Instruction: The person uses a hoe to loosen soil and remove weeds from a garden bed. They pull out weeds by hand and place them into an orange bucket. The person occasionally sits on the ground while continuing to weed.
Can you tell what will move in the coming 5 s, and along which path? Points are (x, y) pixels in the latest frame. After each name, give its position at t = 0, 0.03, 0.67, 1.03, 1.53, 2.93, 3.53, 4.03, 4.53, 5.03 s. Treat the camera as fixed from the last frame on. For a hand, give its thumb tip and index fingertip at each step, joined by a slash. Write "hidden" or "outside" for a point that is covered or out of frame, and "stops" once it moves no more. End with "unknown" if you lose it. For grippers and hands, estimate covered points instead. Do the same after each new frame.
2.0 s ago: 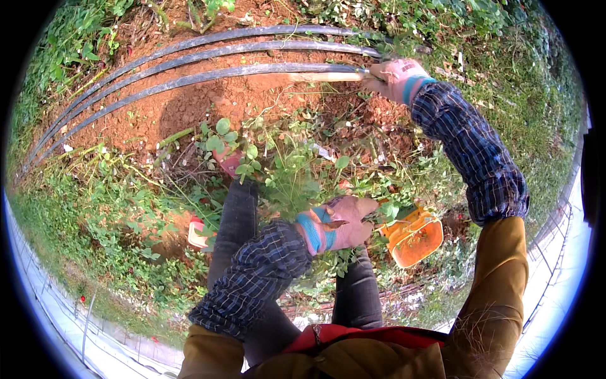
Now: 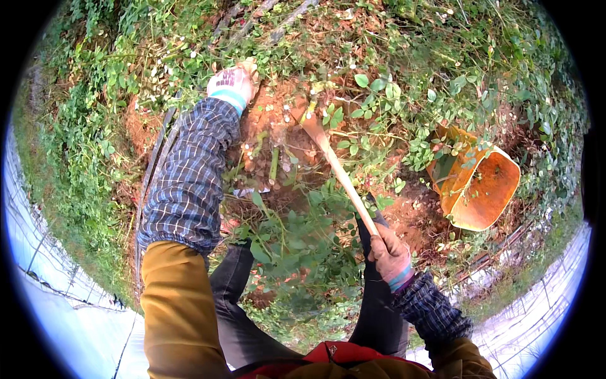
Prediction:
wooden-handled hoe: (338, 171) (335, 168) (313, 137) (343, 152) (309, 129) (396, 122) (402, 114) (396, 125) (389, 86) (392, 107)
bunch of green weeds: (248, 55) (249, 55) (209, 47) (148, 106) (199, 65) (287, 29) (289, 25) (141, 33) (240, 63) (279, 45)
left hand: (252, 77)/(243, 65) (251, 76)/(241, 67) (219, 50)/(222, 52) (153, 113)/(146, 115) (210, 85)/(196, 74) (293, 53)/(285, 43) (286, 52)/(285, 40) (133, 45)/(138, 48) (209, 91)/(232, 59) (271, 55)/(278, 29)
right hand: (373, 230)/(370, 219) (365, 222)/(362, 210) (336, 171)/(337, 154) (382, 194)/(380, 175) (328, 147)/(326, 139) (432, 162)/(428, 156) (431, 148)/(429, 138) (430, 171)/(430, 158) (434, 116)/(432, 108) (407, 128)/(405, 116)

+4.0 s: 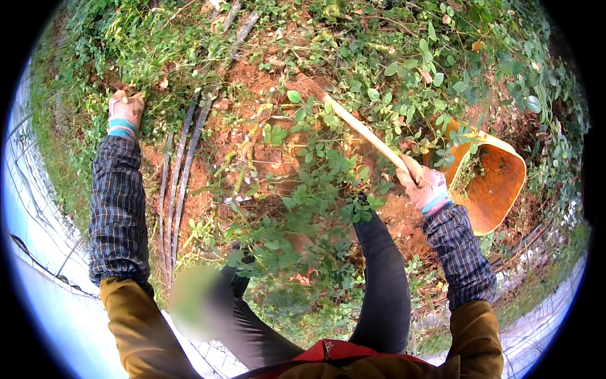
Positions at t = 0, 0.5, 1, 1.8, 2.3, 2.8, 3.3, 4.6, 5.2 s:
wooden-handled hoe: (360, 128) (338, 91) (353, 111) (375, 76) (368, 89) (356, 62) (337, 82) (301, 178) (297, 169)
bunch of green weeds: (133, 83) (205, 98) (238, 74) (227, 106) (253, 97) (244, 99) (247, 93) (253, 82) (197, 81)
left hand: (129, 95)/(134, 95) (187, 124)/(198, 97) (233, 83)/(233, 61) (224, 136)/(223, 117) (243, 109)/(249, 94) (236, 110)/(242, 89) (234, 103)/(241, 83) (234, 73)/(248, 76) (198, 84)/(207, 82)
right hand: (401, 173)/(404, 158) (391, 114)/(390, 105) (369, 130)/(369, 117) (435, 89)/(444, 80) (412, 100)/(420, 96) (411, 56)/(425, 58) (390, 84)/(392, 77) (301, 222)/(304, 215) (309, 213)/(308, 207)

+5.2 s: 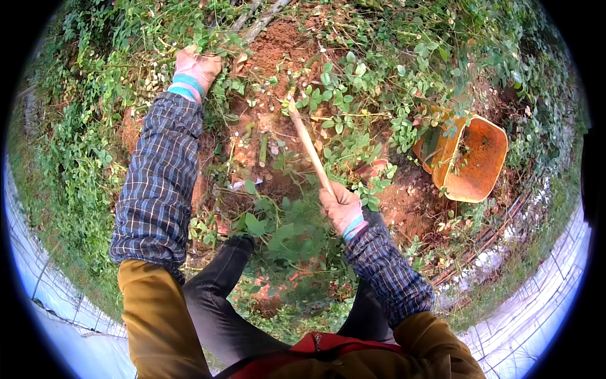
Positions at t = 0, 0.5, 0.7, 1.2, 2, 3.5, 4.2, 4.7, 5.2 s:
wooden-handled hoe: (309, 147) (338, 167) (346, 163) (389, 210) (459, 199) (357, 34) (380, 32) (361, 41) (380, 82)
bunch of green weeds: (206, 49) (176, 60) (157, 47) (377, 33) (465, 148) stops
bunch of green weeds: hidden hidden hidden hidden hidden outside outside outside (159, 42)
left hand: (209, 51)/(216, 53) (158, 71)/(176, 39) (155, 59)/(153, 34) (544, 41)/(515, 32) (486, 184)/(477, 172) outside outside outside (163, 53)/(160, 51)
right hand: (325, 194)/(321, 188) (363, 227)/(356, 227) (373, 229)/(366, 231) (411, 253)/(392, 250) (472, 242)/(465, 244) (385, 65)/(377, 70) (402, 61)/(396, 59) (388, 80)/(380, 81) (429, 145)/(421, 138)

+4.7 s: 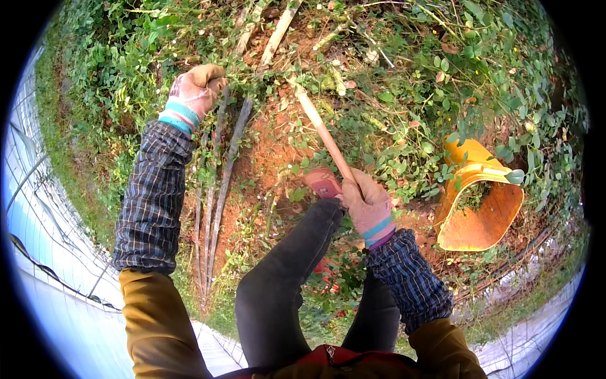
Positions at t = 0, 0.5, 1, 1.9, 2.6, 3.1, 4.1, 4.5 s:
wooden-handled hoe: (323, 133) (350, 168) (306, 121) (333, 131) (364, 143) (349, 130) (302, 138) (337, 152)
bunch of green weeds: (227, 78) (170, 146) (220, 57) (226, 86) (212, 167) (219, 97) (236, 137) (204, 229)
left hand: (218, 80)/(218, 73) (176, 156)/(174, 151) (220, 53)/(216, 52) (229, 95)/(220, 77) (221, 171)/(219, 168) (228, 105)/(209, 89) (237, 153)/(234, 147) (205, 226)/(204, 222)
right hand: (345, 182)/(346, 173) (387, 236)/(387, 224) (327, 154)/(326, 154) (365, 191)/(366, 179) (421, 205)/(414, 199) (396, 165)/(396, 153) (340, 162)/(341, 148) (392, 196)/(393, 177)

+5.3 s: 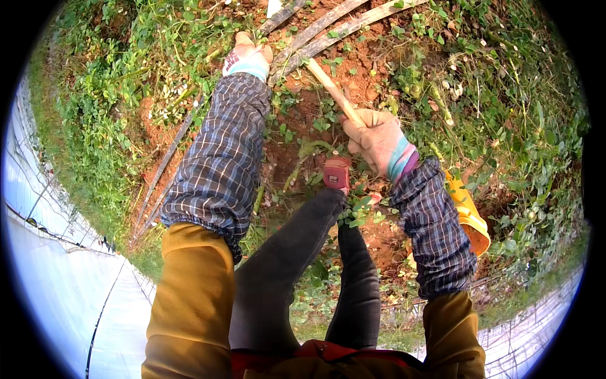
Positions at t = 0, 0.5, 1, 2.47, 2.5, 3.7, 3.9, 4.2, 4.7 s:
wooden-handled hoe: (335, 93) (358, 135) (355, 144) (393, 165) (391, 163) (413, 170) (415, 149) (393, 146) (374, 135)
bunch of green weeds: (254, 40) (256, 53) (250, 15) (270, 86) (278, 78) (229, 107) stops
black drip irrigation hoses: (289, 52) (289, 52) (289, 52) (289, 52) (289, 52) (289, 52) (260, 51) (277, 40) (277, 31)
left hand: (264, 48)/(243, 40) (261, 69)/(253, 39) (264, 39)/(253, 35) (270, 124)/(276, 102) (280, 114)/(289, 89) (280, 114)/(274, 102) (296, 97)/(282, 74) (313, 63)/(297, 50) (254, 61)/(250, 52)
right hand: (349, 123)/(347, 121) (380, 193)/(379, 182) (376, 213)/(375, 202) (437, 235)/(435, 222) (434, 232)/(432, 219) (447, 252)/(447, 239) (467, 228)/(467, 219) (429, 206)/(428, 206) (403, 177)/(407, 171)

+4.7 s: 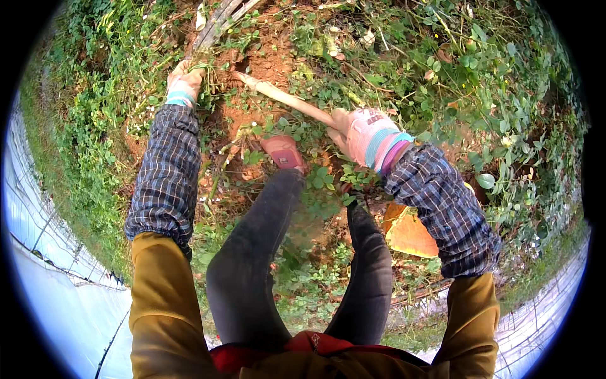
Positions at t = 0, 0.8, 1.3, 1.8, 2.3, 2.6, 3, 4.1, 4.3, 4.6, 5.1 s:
wooden-handled hoe: (292, 101) (372, 156) (378, 160) (367, 140) (296, 98) (254, 75) (258, 69) (237, 76) (219, 81) (194, 89) (194, 89)
bunch of green weeds: (183, 111) (183, 111) (209, 83) (102, 240) (135, 223) (212, 192) (160, 134) (138, 131) (136, 128) (153, 140) (159, 118)
black drip irrigation hoses: (206, 40) (191, 75) (191, 75) (191, 75) (191, 75) (172, 101) (187, 102) (168, 119) (163, 132) stops
left hand: (198, 70)/(196, 63) (250, 111)/(257, 69) (211, 91)/(202, 79) (95, 243)/(97, 244) (133, 237)/(120, 223) (207, 183)/(199, 156) (188, 131)/(181, 119) (173, 119)/(161, 109) (172, 116)/(164, 108) (175, 121)/(185, 119) (187, 100)/(199, 105)
right hand: (333, 136)/(338, 131) (397, 237)/(396, 238) (402, 239)/(403, 230) (407, 229)/(401, 224) (340, 138)/(346, 129) (284, 100)/(294, 93) (291, 86)/(292, 78) (247, 89)/(247, 78) (241, 105)/(239, 94) (156, 64)/(153, 56) (174, 72)/(174, 58)

